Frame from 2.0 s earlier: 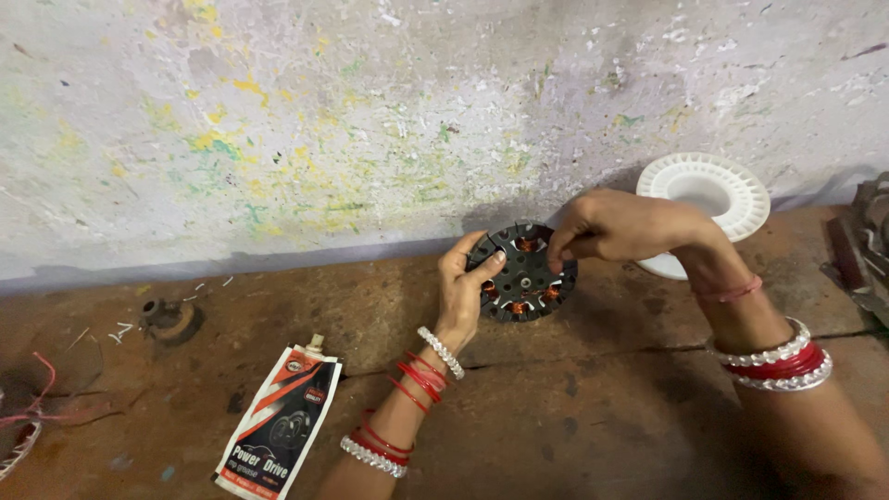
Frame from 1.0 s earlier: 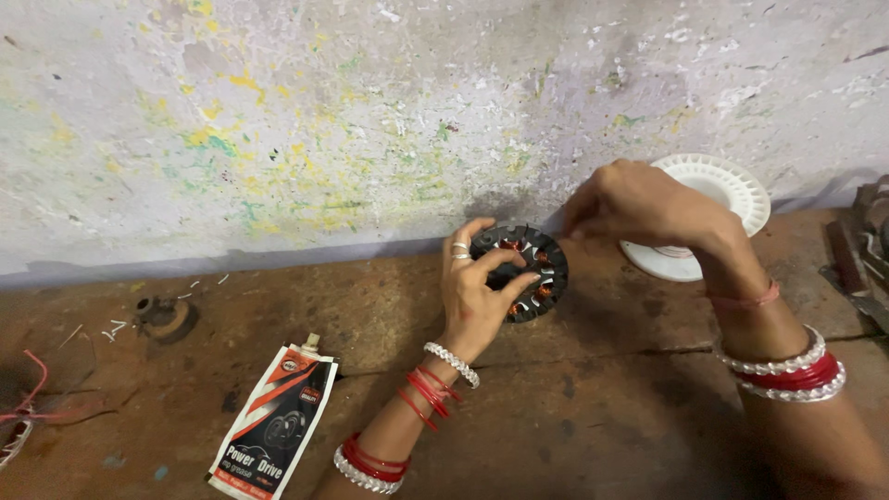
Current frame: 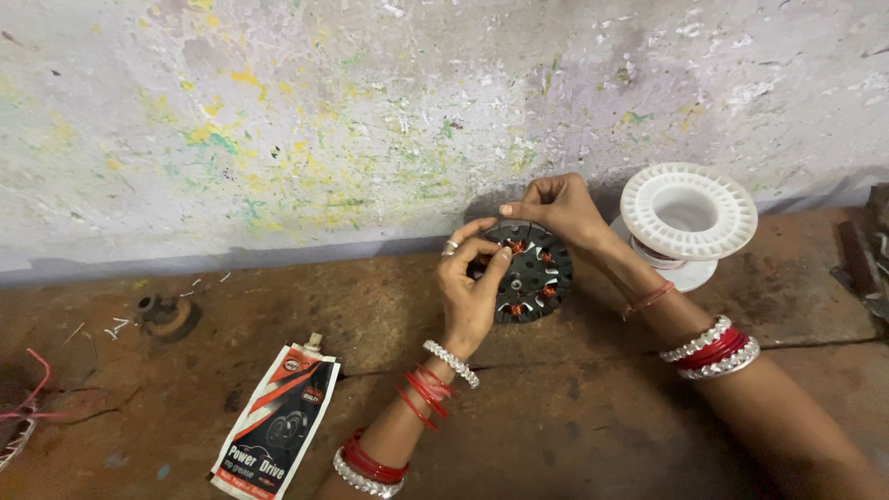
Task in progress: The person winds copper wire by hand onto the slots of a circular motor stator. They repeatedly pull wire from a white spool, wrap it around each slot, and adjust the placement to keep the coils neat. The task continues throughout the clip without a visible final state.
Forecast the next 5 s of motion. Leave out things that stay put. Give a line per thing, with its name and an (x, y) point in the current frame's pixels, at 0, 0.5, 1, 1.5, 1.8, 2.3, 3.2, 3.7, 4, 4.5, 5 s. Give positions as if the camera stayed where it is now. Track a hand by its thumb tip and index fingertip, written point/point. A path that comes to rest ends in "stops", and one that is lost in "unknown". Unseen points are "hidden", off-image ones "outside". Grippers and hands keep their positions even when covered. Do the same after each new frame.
thin copper wire strand: (503, 214) (504, 213) (505, 217) (528, 217) stops
left hand: (506, 253)/(502, 256) (504, 251)/(497, 258) (514, 255)/(505, 259) (515, 263)/(509, 258) (513, 264)/(507, 258) (515, 262)/(529, 238) (520, 264)/(504, 221) (503, 249)/(509, 233) stops
right hand: (508, 210)/(525, 217) (508, 209)/(537, 217) (512, 214)/(539, 221) (526, 235)/(529, 235) (528, 240)/(533, 237) (524, 230)/(547, 234) stops

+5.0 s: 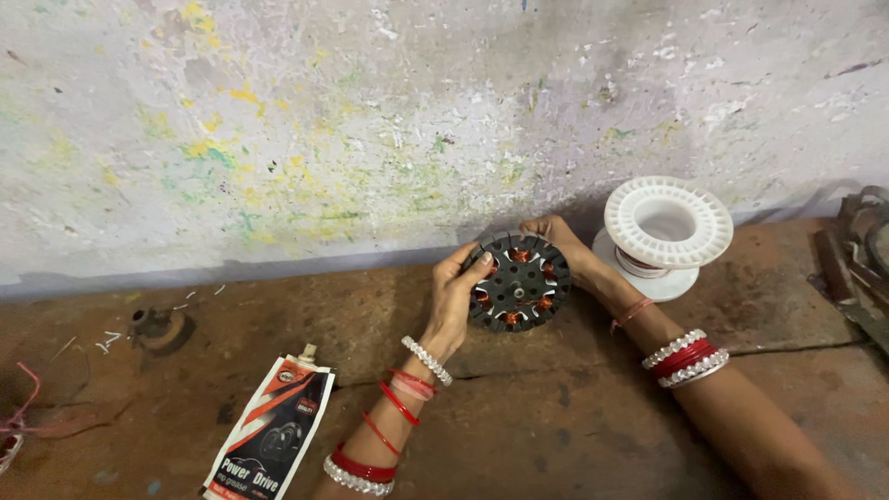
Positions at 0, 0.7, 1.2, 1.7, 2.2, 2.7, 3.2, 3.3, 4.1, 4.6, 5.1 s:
black circular motor stator: (517, 283) (505, 288) (507, 288) (507, 293) stops
white plastic wire spool: (663, 237) (663, 237) (663, 237) (663, 237) (663, 237) (663, 237) (642, 246) (643, 246) (679, 225) (704, 225) (698, 229)
thin copper wire strand: (521, 229) (524, 234) (542, 235) (542, 262) (537, 277) (534, 282) hidden hidden hidden hidden (535, 260)
left hand: (490, 258)/(494, 245) (491, 253)/(497, 254) (498, 258)/(496, 249) (499, 262)/(496, 252) (495, 259)/(493, 251) (491, 265)/(518, 250) (527, 285)/(519, 280) (525, 284)/(517, 280) (514, 287)/(510, 285) (508, 278)/(504, 275) (497, 271)/(490, 277)
right hand: (515, 239)/(539, 248) (533, 241)/(529, 235) (547, 235)/(550, 239) (546, 259)/(557, 262) (540, 273)/(550, 274) (535, 281)/(547, 277) (568, 249)/(592, 218) (575, 246)/(599, 210) (678, 203)/(703, 181) (732, 245)/(715, 204) (544, 268)/(551, 259)

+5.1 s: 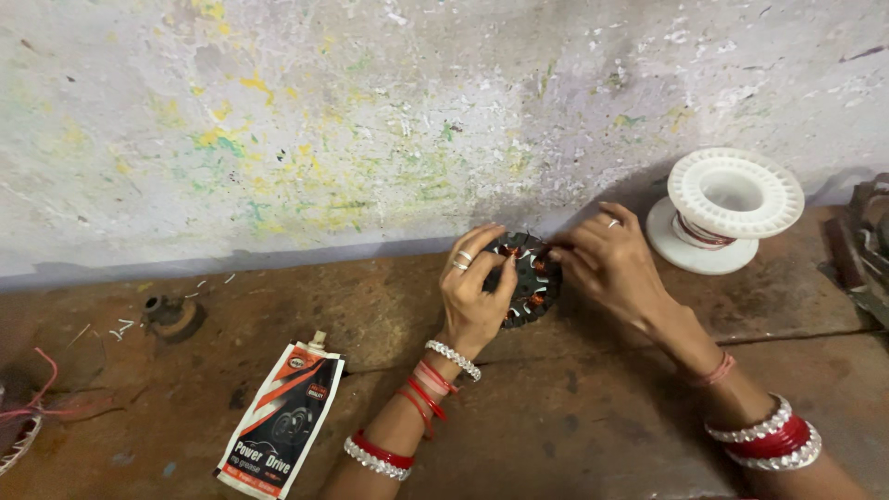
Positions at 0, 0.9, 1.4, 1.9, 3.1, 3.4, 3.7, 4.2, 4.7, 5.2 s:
thin copper wire strand: (547, 246) (499, 217) (504, 219) (517, 225) (529, 225) (537, 224) (543, 218) (547, 223) (538, 251) (543, 257)
left hand: (510, 257)/(503, 263) (509, 258)/(500, 256) (512, 254)/(503, 251) (504, 249)/(480, 233) (505, 260)/(499, 215) (503, 255)/(500, 229) (505, 249)/(504, 238) (507, 251)/(504, 231) (504, 250)/(503, 236) (506, 250)/(501, 238)
right hand: (556, 254)/(563, 245) (505, 213)/(508, 207) (509, 216)/(513, 217) (516, 235)/(517, 237) (519, 250)/(525, 254) (532, 243)/(534, 243) (549, 219)/(554, 214) (551, 221)/(558, 220) (542, 250)/(550, 249) (549, 251)/(554, 253)

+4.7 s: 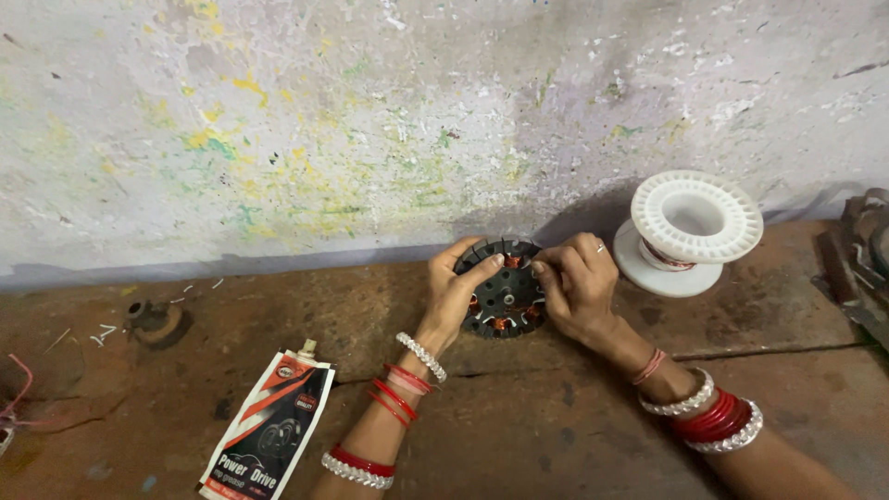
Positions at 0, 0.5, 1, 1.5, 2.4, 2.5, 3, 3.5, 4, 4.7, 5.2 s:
left hand: (500, 260)/(499, 247) (502, 260)/(497, 249) (502, 261)/(497, 251) (512, 273)/(512, 240) (511, 277)/(508, 238) (514, 277)/(510, 242) (526, 281)/(523, 263) (517, 280)/(519, 278) (528, 287)/(523, 271) (515, 277)/(512, 272) (510, 272)/(509, 276)
right hand: (537, 261)/(546, 260) (545, 262)/(549, 265) (542, 264)/(549, 266) (542, 263)/(550, 265) (537, 265)/(542, 263) (537, 265)/(543, 263) (530, 273)/(538, 266) (531, 271)/(539, 266) (527, 273)/(538, 265) (550, 257)/(553, 254) (544, 247)/(553, 238)

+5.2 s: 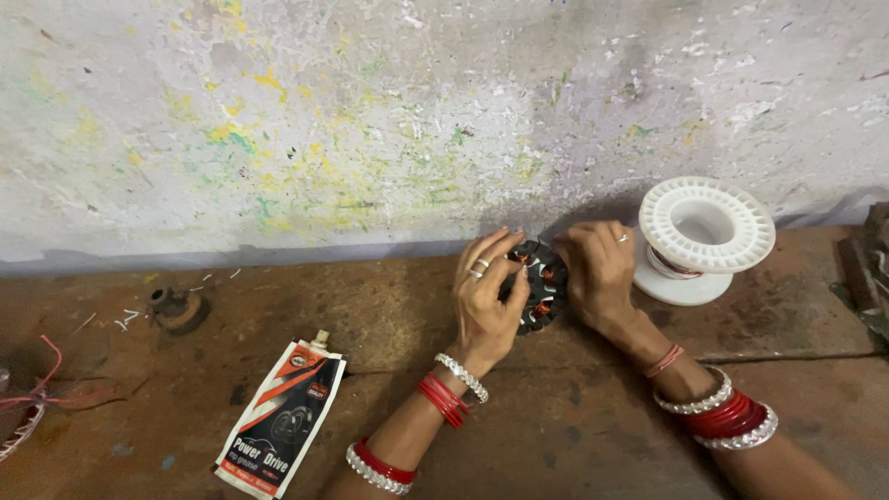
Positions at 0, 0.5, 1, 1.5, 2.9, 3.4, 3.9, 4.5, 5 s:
white plastic wire spool: (700, 240) (700, 240) (712, 231) (711, 230) (723, 220) stops
thin copper wire strand: (556, 243) (581, 206) (568, 214) (558, 221) (510, 227) (523, 231) (524, 230) (536, 228) (542, 226)
left hand: (524, 266)/(522, 270) (522, 267)/(518, 271) (522, 267)/(518, 269) (521, 264)/(515, 267) (519, 263)/(510, 263) (514, 271)/(507, 244) (513, 272)/(502, 234) (515, 265)/(506, 225) (514, 268)/(509, 219)
right hand: (559, 241)/(569, 232) (602, 198)/(602, 191) (662, 238)/(680, 190) (660, 236)/(677, 183) (515, 226)/(521, 225) (522, 239)/(521, 243) (529, 246)/(531, 244) (546, 228)/(546, 227) (552, 226)/(560, 221)

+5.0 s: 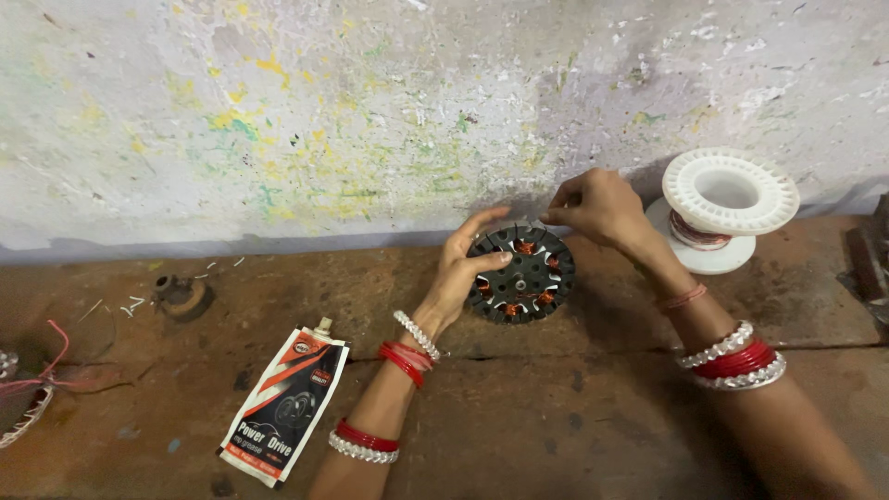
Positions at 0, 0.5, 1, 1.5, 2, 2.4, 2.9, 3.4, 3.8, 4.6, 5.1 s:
thin copper wire strand: (540, 218) (552, 214) (560, 219) (557, 242) (544, 256) (540, 267) (537, 275) (534, 258) (514, 217) (524, 224) (528, 223)
left hand: (512, 259)/(507, 210) (514, 259)/(516, 224) (512, 258)/(513, 227) (516, 259)/(511, 227) (520, 254)/(510, 235) (520, 252)/(511, 238) (520, 249)/(509, 234) (540, 276)/(529, 259) (523, 253)/(513, 255) (513, 256)/(495, 224) (513, 256)/(501, 226)
right hand: (550, 218)/(559, 213) (560, 213)/(567, 206) (568, 221)/(568, 217) (565, 248)/(557, 244) (552, 261)/(543, 256) (546, 273)/(541, 271) (543, 279)/(537, 279) (545, 262)/(533, 258) (517, 213)/(525, 207) (523, 235)/(524, 235) (524, 240)/(531, 240)

